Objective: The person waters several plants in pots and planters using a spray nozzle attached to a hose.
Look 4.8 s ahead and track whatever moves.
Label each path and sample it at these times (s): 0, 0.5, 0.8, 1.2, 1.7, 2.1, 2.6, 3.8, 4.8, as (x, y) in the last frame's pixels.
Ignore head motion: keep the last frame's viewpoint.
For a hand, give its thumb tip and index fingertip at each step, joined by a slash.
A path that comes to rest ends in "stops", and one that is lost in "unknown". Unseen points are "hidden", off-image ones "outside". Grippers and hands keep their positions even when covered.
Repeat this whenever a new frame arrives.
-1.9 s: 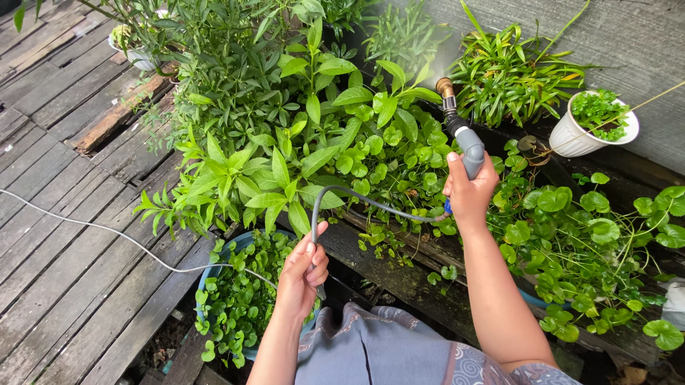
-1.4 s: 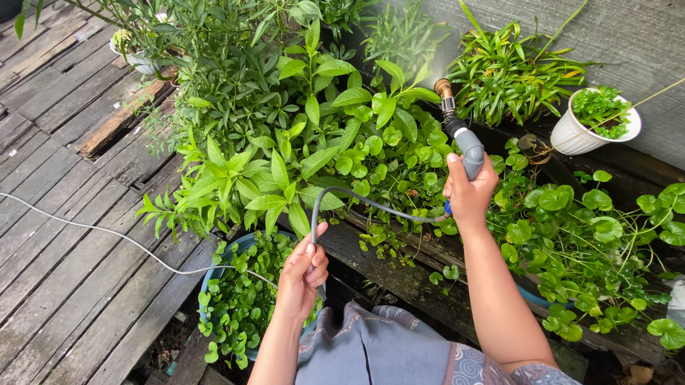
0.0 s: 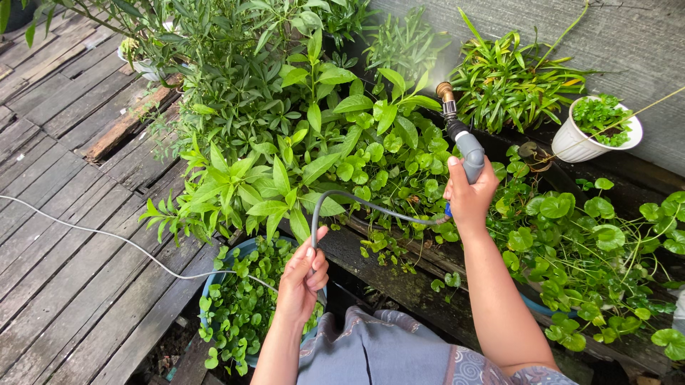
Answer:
gray spray nozzle with brass tip: (464, 139) (466, 138) (464, 138) (463, 139) (463, 141) (441, 137) (420, 118) stops
thin gray hose: (316, 217) (315, 217) (316, 217) (315, 218) (315, 219) (310, 220) (293, 226) stops
left hand: (310, 249)/(323, 229) (309, 249)/(322, 229) (310, 249)/(323, 229) (310, 250)/(323, 229) (310, 251)/(323, 230) (306, 253)/(318, 232) (293, 261)/(304, 239) stops
right hand: (453, 160)/(458, 163) (454, 158)/(459, 161) (452, 158)/(457, 162) (451, 158)/(456, 163) (450, 161)/(455, 164) (430, 159)/(437, 160) (410, 141)/(417, 145) stops

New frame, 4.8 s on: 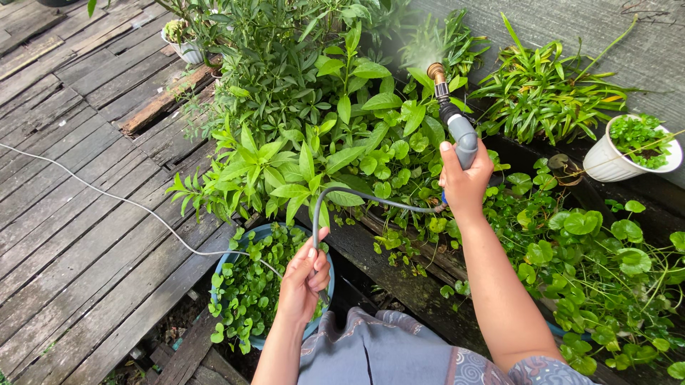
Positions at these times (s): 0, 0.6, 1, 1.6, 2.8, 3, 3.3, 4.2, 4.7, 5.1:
gray spray nozzle with brass tip: (457, 122) (457, 122) (458, 123) (455, 124) (457, 129) (458, 131) stops
right hand: (444, 145)/(450, 148) (444, 145)/(450, 146) (445, 145)/(450, 146) (441, 146)/(448, 150) (445, 151)/(451, 155) (445, 153)/(451, 157) stops

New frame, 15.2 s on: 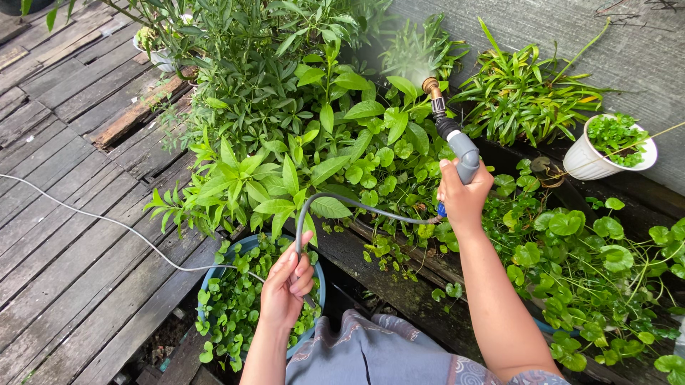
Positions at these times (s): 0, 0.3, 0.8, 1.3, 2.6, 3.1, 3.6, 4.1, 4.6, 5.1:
gray spray nozzle with brass tip: (458, 140) (458, 140) (460, 140) (462, 140) (464, 140) (464, 141) (464, 140) (460, 139) (485, 165) (467, 203)
thin gray hose: (300, 222) (300, 222) (301, 223) (301, 223) (302, 223) (301, 223) (301, 223) (300, 224) (308, 229) (325, 238)
left hand: (291, 253)/(308, 234) (293, 254)/(308, 234) (297, 254)/(311, 235) (297, 254)/(311, 235) (297, 254)/(311, 235) (296, 254)/(310, 235) (295, 254)/(309, 235) (293, 254)/(308, 236) (300, 257)/(316, 239) (315, 259)/(331, 244)
right hand: (444, 162)/(450, 167) (446, 162)/(451, 167) (448, 162)/(453, 167) (449, 161)/(455, 167) (449, 160)/(455, 166) (450, 160)/(456, 166) (450, 160)/(456, 166) (447, 162)/(454, 167) (469, 180)/(472, 188) (456, 214)/(459, 219)

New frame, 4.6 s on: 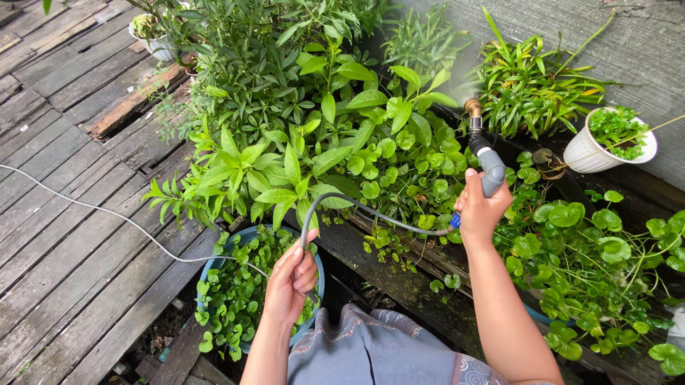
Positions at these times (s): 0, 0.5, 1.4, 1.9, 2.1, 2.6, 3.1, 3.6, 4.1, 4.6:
gray spray nozzle with brass tip: (487, 157) (467, 195) (440, 205) (416, 207) (423, 206) (427, 202) (421, 208) (397, 224) (330, 280) (277, 369)
thin gray hose: (306, 221) (324, 230) (322, 239) (315, 244) (312, 246) (328, 268) (310, 305) (266, 317) (146, 342) (75, 362)
left hand: (298, 250)/(314, 232) (313, 252)/(329, 237) (311, 255)/(329, 242) (304, 257)/(324, 245) (302, 260)/(321, 247) (322, 288)/(337, 270) (309, 333)/(320, 307) (259, 348)/(277, 322) (122, 376)/(156, 351) outside/(81, 373)
right hand: (471, 172)/(474, 180) (456, 206)/(459, 211) (431, 221)/(436, 227) (416, 228)/(425, 233) (423, 225)/(430, 230) (425, 221)/(434, 223) (417, 226)/(425, 227) (391, 242)/(400, 246) (316, 295)/(325, 302) outside

